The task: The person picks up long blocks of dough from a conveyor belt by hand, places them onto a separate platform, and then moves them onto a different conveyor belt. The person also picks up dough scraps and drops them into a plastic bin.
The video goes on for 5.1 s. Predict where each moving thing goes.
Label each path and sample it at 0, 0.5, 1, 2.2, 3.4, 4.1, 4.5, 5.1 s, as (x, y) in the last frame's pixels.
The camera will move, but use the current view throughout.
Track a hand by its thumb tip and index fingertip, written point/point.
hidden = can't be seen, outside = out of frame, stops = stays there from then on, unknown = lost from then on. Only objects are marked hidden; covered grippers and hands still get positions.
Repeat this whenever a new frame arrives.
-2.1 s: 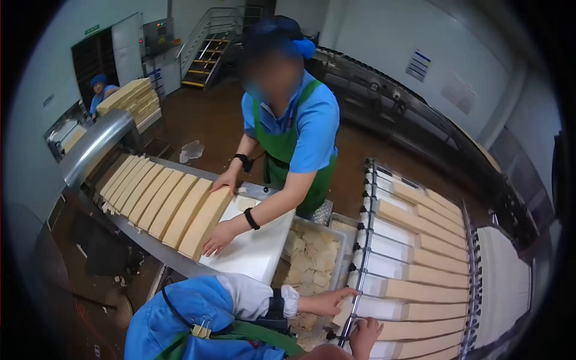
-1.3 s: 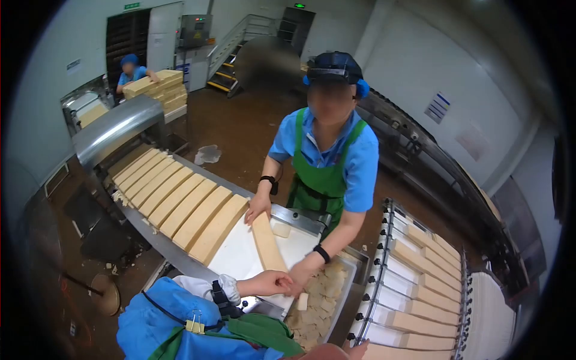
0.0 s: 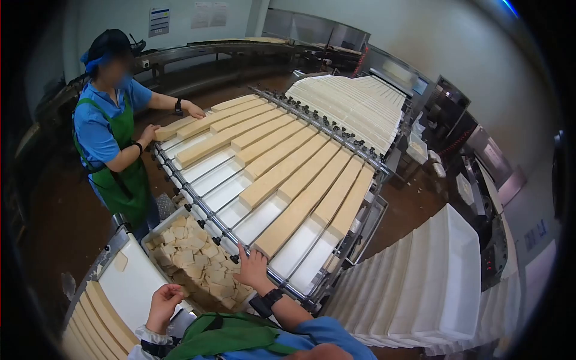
long pale dough block: (101, 324) (101, 324) (101, 324) (101, 324) (111, 324) (140, 309) (197, 258) (253, 221)
left hand: (181, 294)/(179, 288) (177, 296)/(176, 290) (169, 301)/(168, 296) (146, 348)/(144, 346) (135, 351)/(128, 346) (143, 337)/(127, 325) (177, 290)/(164, 270) (244, 236)/(227, 224)
right hand: (235, 273)/(241, 241) (235, 273)/(243, 241) (234, 268)/(249, 240) (50, 273)/(34, 262) (90, 302)/(86, 287) (150, 288)/(139, 282) (222, 237)/(212, 219) (264, 210)/(269, 196)

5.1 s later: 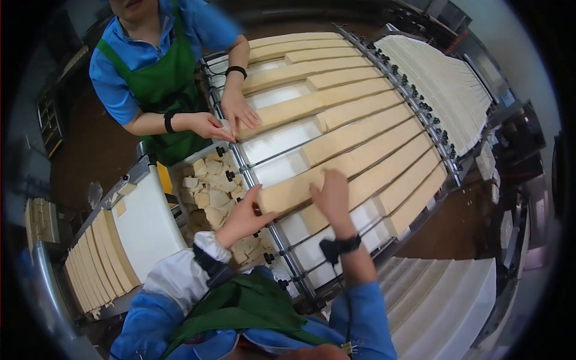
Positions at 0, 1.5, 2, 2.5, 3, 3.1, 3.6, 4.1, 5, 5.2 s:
long pale dough block: (295, 190) (343, 159) (343, 159) (343, 159) hidden hidden hidden hidden hidden hidden
long pale dough block: (104, 261) (104, 261) (104, 261) (119, 256) (116, 256) (116, 253) (133, 252) (197, 243) (348, 235) (354, 229)
left hand: (274, 215)/(259, 189) (154, 261)/(145, 250) (137, 289)/(124, 285) (130, 288)/(123, 281) (127, 286)/(124, 278) (129, 284)/(125, 276) (137, 281)/(123, 262) (179, 270)/(169, 239) (322, 251)/(318, 232) (314, 248)/(315, 234)
right hand: (312, 184)/(325, 169) (264, 208)/(261, 198) (122, 262)/(113, 256) (101, 236)/(97, 220) (100, 227)/(100, 215) (101, 227)/(101, 213) (149, 244)/(149, 219) (241, 238)/(236, 212) (344, 244)/(348, 220) (321, 249)/(335, 228)

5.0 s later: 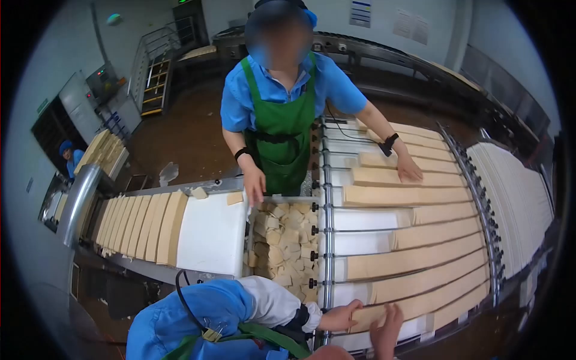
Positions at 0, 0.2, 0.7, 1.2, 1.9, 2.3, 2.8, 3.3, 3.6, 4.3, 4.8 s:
long pale dough block: (387, 314) (394, 311) (394, 286) (327, 281) hidden hidden hidden hidden hidden hidden hidden
long pale dough block: (157, 228) (157, 228) (157, 228) (157, 228) (175, 238) (171, 234) (192, 238) (231, 254) (323, 340) (400, 337) (404, 334)
thin dough scrap: hidden (351, 318) (302, 279) hidden hidden hidden hidden hidden hidden hidden hidden
thin dough scrap: hidden hidden hidden hidden hidden hidden hidden hidden hidden (366, 341) (340, 338)
left hand: (355, 322)/(361, 306) (350, 318)/(357, 307) (292, 276)/(296, 259) (193, 259)/(192, 254) (159, 263)/(155, 253) (158, 257)/(159, 251) (170, 261)/(169, 242) (204, 260)/(205, 241) (277, 347)/(295, 330) (367, 345)/(368, 334) (340, 334)/(340, 326)
right hand: (376, 324)/(390, 305) (356, 321)/(377, 308) (351, 314)/(378, 301) (243, 261)/(239, 240) (163, 209)/(169, 196) (163, 204)/(169, 191) (199, 230)/(219, 214) (260, 267)/(264, 247) (365, 351)/(373, 332) (393, 343)/(412, 330) (358, 343)/(386, 327)

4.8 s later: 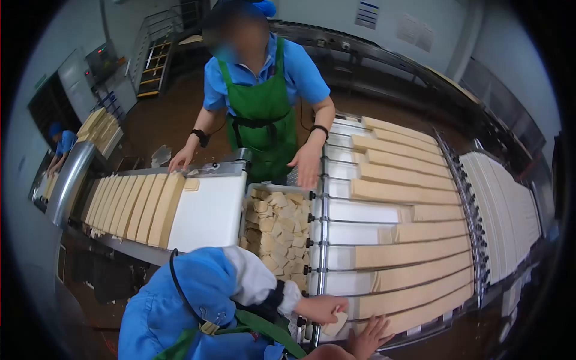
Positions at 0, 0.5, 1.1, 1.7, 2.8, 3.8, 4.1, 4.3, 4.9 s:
long pale dough block: (396, 322) (366, 320) hidden hidden hidden hidden hidden hidden hidden
long pale dough block: (150, 209) (150, 209) (165, 220) (167, 215) (186, 218) (193, 220) (188, 218) (193, 220) (350, 207)
thin dough scrap: hidden hidden hidden hidden (207, 190) (222, 196) hidden hidden hidden
left hand: (335, 320)/(336, 311) (210, 233)/(204, 230) (152, 244)/(145, 236) (152, 242)/(147, 233) (159, 236)/(157, 221) (166, 241)/(161, 222) (170, 240)/(163, 220) (178, 238)/(171, 223) (324, 210)/(324, 188)
right hand: (349, 331)/(377, 316) (293, 277)/(299, 259) (146, 198)/(152, 185) (160, 188)/(170, 176) (200, 187)/(211, 190) (223, 198)/(230, 187) (206, 206)/(200, 190) (210, 206)/(206, 199) (371, 209)/(377, 199)

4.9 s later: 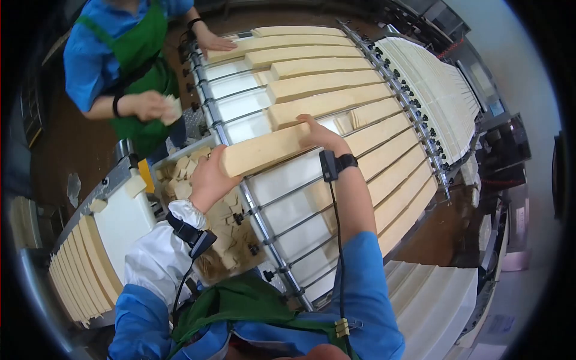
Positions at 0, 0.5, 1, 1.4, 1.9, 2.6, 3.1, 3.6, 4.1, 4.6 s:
long pale dough block: (267, 150) (300, 140) (317, 132) (318, 133) (329, 107) hidden hidden hidden hidden hidden
long pale dough block: (88, 265) (88, 265) (88, 265) (88, 265) (88, 265) (113, 250) (121, 255) (125, 253) (145, 260) (224, 205)
left hand: (238, 177)/(224, 148) (262, 150)/(257, 146) (273, 148)/(274, 140) (284, 154)/(286, 144) (202, 202)/(193, 185) (123, 299)/(110, 299) (124, 305)/(110, 294) (123, 295)/(113, 285) (128, 292)/(112, 276) (187, 249)/(171, 220)
right hand: (295, 141)/(297, 124) (327, 112)/(351, 117) (331, 118)/(357, 118) (341, 117)/(369, 122) (289, 147)/(304, 120) (115, 234)/(101, 221) (87, 243)/(83, 225) (89, 233)/(90, 214) (144, 256)/(134, 240) (262, 200)/(256, 173)

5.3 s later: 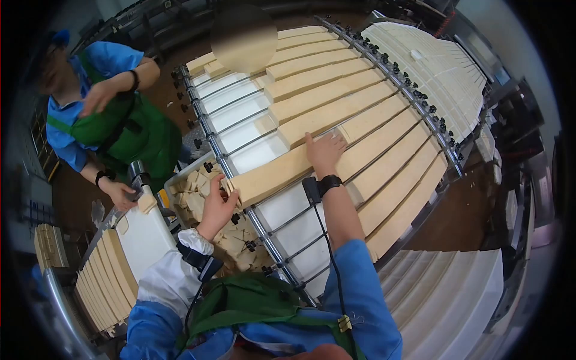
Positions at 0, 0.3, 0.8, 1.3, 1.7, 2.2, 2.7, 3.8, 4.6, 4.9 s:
long pale dough block: (277, 175) (295, 163) (322, 145) (336, 141) (336, 141) hidden hidden hidden hidden hidden
long pale dough block: (120, 268) (120, 268) (120, 268) (120, 268) (134, 267) (131, 270) (147, 262) (269, 220) (298, 214) (298, 214)
short dough chunk: hidden hidden hidden hidden hidden hidden hidden hidden (246, 227) (330, 253)
thin dough scrap: (229, 187) (259, 180) (227, 195) hidden hidden hidden hidden hidden hidden hidden
thin dough scrap: hidden hidden hidden hidden hidden hidden hidden (230, 229) (222, 241) hidden
left hand: (235, 192)/(225, 179) (263, 181)/(258, 178) (218, 195)/(211, 187) (154, 291)/(146, 286) (145, 303)/(134, 297) (138, 300)/(135, 288) (148, 295)/(135, 277) (239, 237)/(223, 213) (216, 245)/(210, 220) (188, 262)/(178, 239)
right hand: (309, 135)/(335, 134) (286, 157)/(309, 143) (262, 183)/(273, 153) (169, 221)/(159, 198) (110, 250)/(104, 235) (109, 243)/(107, 229) (152, 249)/(153, 226) (291, 213)/(297, 197) (242, 241)/(264, 204) (324, 268)/(352, 230)

